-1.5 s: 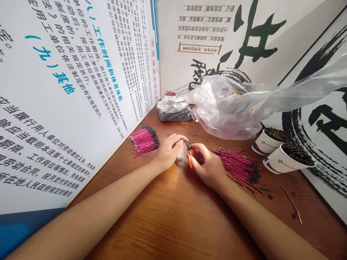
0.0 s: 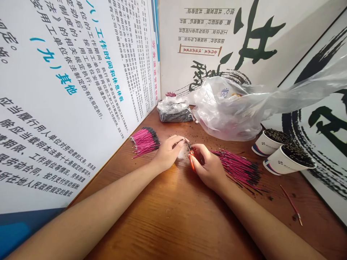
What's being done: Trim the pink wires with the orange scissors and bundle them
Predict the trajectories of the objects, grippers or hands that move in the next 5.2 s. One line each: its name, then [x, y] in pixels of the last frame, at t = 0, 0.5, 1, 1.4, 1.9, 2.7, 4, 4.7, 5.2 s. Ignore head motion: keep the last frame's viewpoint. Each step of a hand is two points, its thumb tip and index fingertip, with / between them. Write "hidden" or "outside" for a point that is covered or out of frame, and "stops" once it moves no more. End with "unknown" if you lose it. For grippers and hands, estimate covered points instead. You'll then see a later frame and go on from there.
orange-handled scissors: [191, 155] [191, 154] [190, 154] [190, 154] [190, 154] [190, 154] [191, 154] [190, 154] [204, 147]
left hand: [183, 141]/[189, 143] [183, 142]/[190, 144] [182, 141]/[188, 143] [181, 142]/[188, 144] [182, 142]/[188, 143] [182, 141]/[188, 143] [151, 135]/[155, 135] [160, 142]/[163, 144] [216, 150]/[216, 151]
right hand: [192, 157]/[190, 150] [191, 156]/[190, 149] [191, 157]/[189, 151] [191, 157]/[189, 151] [191, 157]/[189, 151] [191, 156]/[189, 150] [192, 155]/[190, 150] [191, 156]/[188, 149] [207, 151]/[203, 138]

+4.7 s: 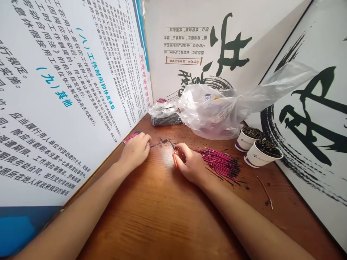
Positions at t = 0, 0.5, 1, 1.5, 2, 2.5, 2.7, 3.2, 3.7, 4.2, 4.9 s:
orange-handled scissors: [175, 153] [186, 146] [184, 148] [187, 147] [187, 148] [189, 146] [187, 146] [181, 149] [178, 152] stops
pink wire with black tip: hidden hidden hidden [173, 144] [178, 149] [179, 148] [178, 148] [169, 140] [167, 139] stops
left hand: [149, 144]/[152, 145] [200, 149]/[201, 149] [184, 151]/[186, 151] [169, 144]/[168, 148] [176, 149]/[177, 152] [177, 151]/[179, 153] [176, 151]/[179, 152] [171, 142]/[174, 143] [169, 140]/[172, 142] stops
right hand: [176, 155]/[174, 149] [189, 149]/[185, 138] [187, 151]/[183, 140] [188, 150]/[186, 139] [187, 152]/[185, 140] [190, 146]/[191, 136] [187, 147]/[188, 138] [181, 152]/[181, 143] [178, 154]/[178, 147] stops

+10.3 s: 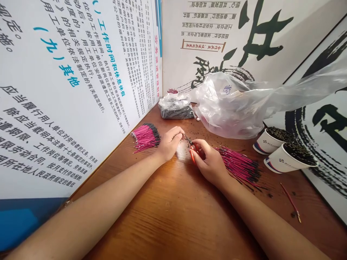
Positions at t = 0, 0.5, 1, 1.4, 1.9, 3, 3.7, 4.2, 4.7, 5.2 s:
left hand: [182, 135]/[183, 140] [183, 135]/[184, 140] [183, 135]/[184, 139] [184, 134]/[185, 138] [184, 135]/[184, 139] [184, 135]/[184, 138] [183, 135]/[184, 138] [183, 134]/[184, 139] [183, 134]/[184, 139] [182, 132]/[184, 133]

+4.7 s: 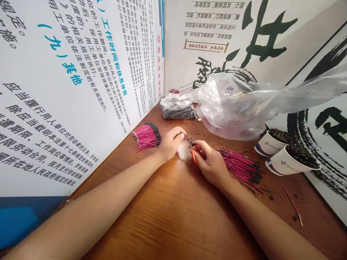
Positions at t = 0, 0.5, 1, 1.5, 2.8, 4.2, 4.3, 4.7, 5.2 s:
orange-handled scissors: [193, 149] [196, 148] [194, 149] [193, 149] [194, 149] [194, 150] [193, 150] [190, 153] [185, 158]
pink wire with black tip: [180, 134] [180, 131] [180, 132] [181, 133] [181, 134] [174, 127] [164, 125] [153, 139] [167, 149]
left hand: [184, 134]/[185, 139] [184, 132]/[186, 133] [184, 132]/[185, 136] [184, 134]/[185, 137] [185, 134]/[185, 137] [180, 128]/[178, 130] [169, 127]/[168, 129] [158, 138]/[159, 140] [170, 151]/[172, 151]
right hand: [193, 152]/[191, 146] [196, 149]/[195, 143] [194, 152]/[193, 145] [194, 152]/[192, 145] [194, 151]/[192, 145] [194, 152]/[192, 146] [194, 152]/[192, 146] [191, 156]/[188, 148] [187, 162]/[183, 151]

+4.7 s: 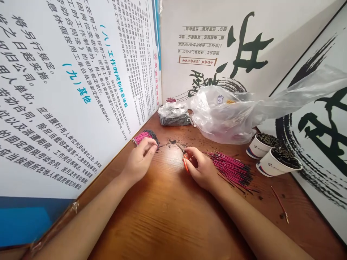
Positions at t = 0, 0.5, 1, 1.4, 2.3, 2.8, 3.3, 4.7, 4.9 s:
orange-handled scissors: [185, 157] [179, 162] [178, 163] stops
pink wire with black tip: [151, 146] [163, 154] stops
left hand: [155, 144]/[156, 146] [165, 156]/[167, 156] [163, 156]/[167, 154] [163, 157]/[166, 155] [164, 156]/[164, 156] [164, 156]/[165, 156] [163, 156]/[164, 156] [166, 155]/[164, 156] [166, 155]/[164, 157]
right hand: [186, 160]/[183, 153] [181, 165]/[177, 156] [180, 167]/[175, 158] [180, 167]/[175, 158] [179, 168]/[174, 161] stops

